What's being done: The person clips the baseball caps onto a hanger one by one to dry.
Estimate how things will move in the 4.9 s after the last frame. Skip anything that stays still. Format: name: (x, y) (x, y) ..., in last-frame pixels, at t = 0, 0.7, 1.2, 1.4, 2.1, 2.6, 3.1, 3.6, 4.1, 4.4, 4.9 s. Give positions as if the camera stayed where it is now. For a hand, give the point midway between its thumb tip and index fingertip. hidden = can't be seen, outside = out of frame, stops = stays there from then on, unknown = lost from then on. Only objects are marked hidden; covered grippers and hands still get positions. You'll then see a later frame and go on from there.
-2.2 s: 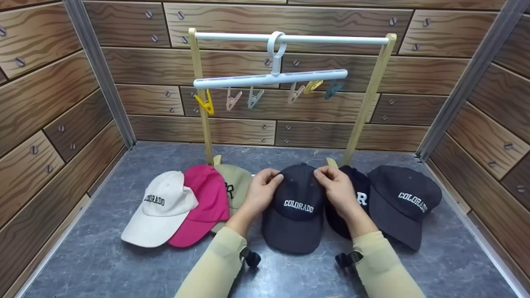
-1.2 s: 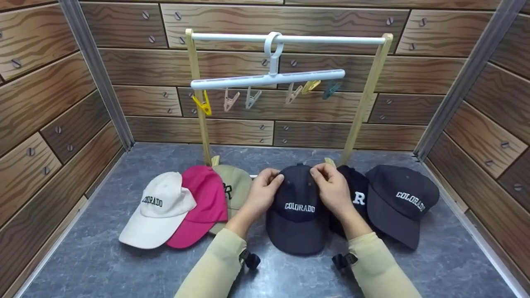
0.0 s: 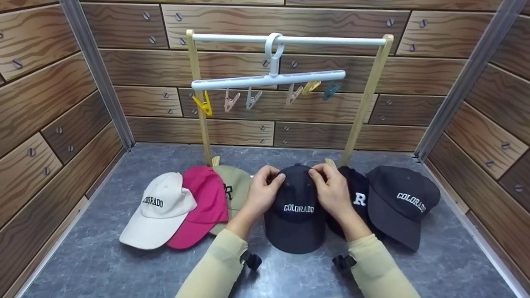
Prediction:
navy COLORADO baseball cap: (296, 209) (295, 211) (294, 209) (294, 208) (293, 206) (292, 200) (294, 193) (295, 185) (297, 177) (297, 172) (296, 165)
left hand: (291, 179) (290, 180) (295, 176) (298, 175) (296, 172) (297, 165) (300, 157) (301, 149) (302, 141) (302, 137) (300, 130)
right hand: (317, 175) (318, 176) (317, 174) (316, 174) (315, 172) (315, 166) (318, 158) (319, 149) (321, 142) (321, 139) (320, 131)

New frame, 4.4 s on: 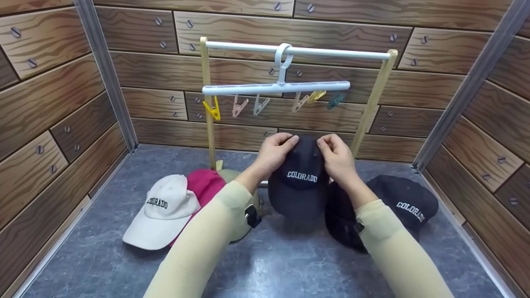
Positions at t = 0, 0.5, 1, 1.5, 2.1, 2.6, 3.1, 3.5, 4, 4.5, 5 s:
navy COLORADO baseball cap: (300, 178) (299, 171) (299, 168) (300, 164) (302, 159) (300, 154) stops
left hand: (306, 144) (305, 137) (305, 134) (306, 131) (307, 126) (307, 122) stops
right hand: (325, 146) (324, 139) (323, 135) (324, 132) (326, 127) (326, 123) (328, 121) (328, 121) (333, 118) (343, 110) (344, 103)

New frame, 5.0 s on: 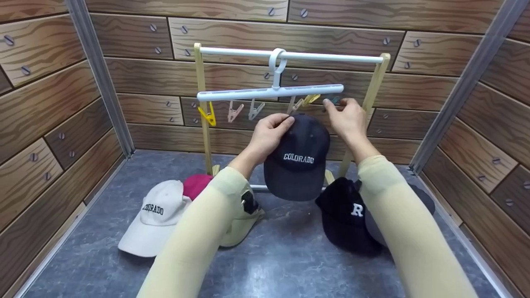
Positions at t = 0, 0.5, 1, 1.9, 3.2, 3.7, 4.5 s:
left hand: (301, 125) (303, 127) (302, 129) (303, 133) stops
right hand: (339, 106) (338, 102) (336, 103) (328, 113) (323, 120) stops

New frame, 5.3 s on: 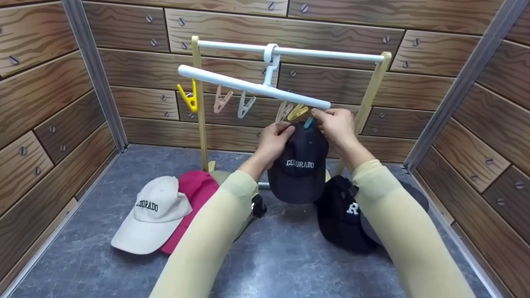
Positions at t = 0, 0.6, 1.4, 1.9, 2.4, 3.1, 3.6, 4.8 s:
white hanger with colored clips: (265, 90) (262, 90) (260, 90) (259, 90) (257, 89) (258, 87) (255, 84) (255, 84)
left hand: (302, 132) (304, 135) (302, 136) (299, 135) (296, 136) (293, 138) (289, 140) (281, 152)
right hand: (318, 120) (320, 120) (319, 119) (319, 118) (318, 120) (319, 122) (320, 131) (320, 149)

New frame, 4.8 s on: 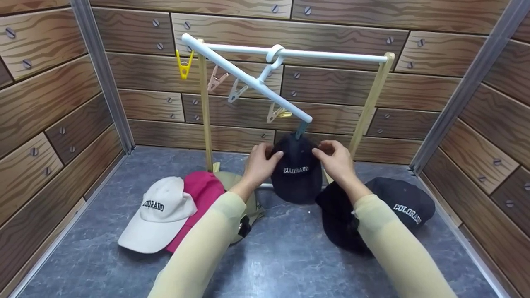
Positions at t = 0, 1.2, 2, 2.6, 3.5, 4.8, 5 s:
left hand: (284, 153) (299, 170) (310, 180) (321, 187) (330, 199) (337, 199) (339, 199)
right hand: (324, 150) (332, 164) (343, 173) (350, 177) (352, 179) (354, 180) (358, 179)

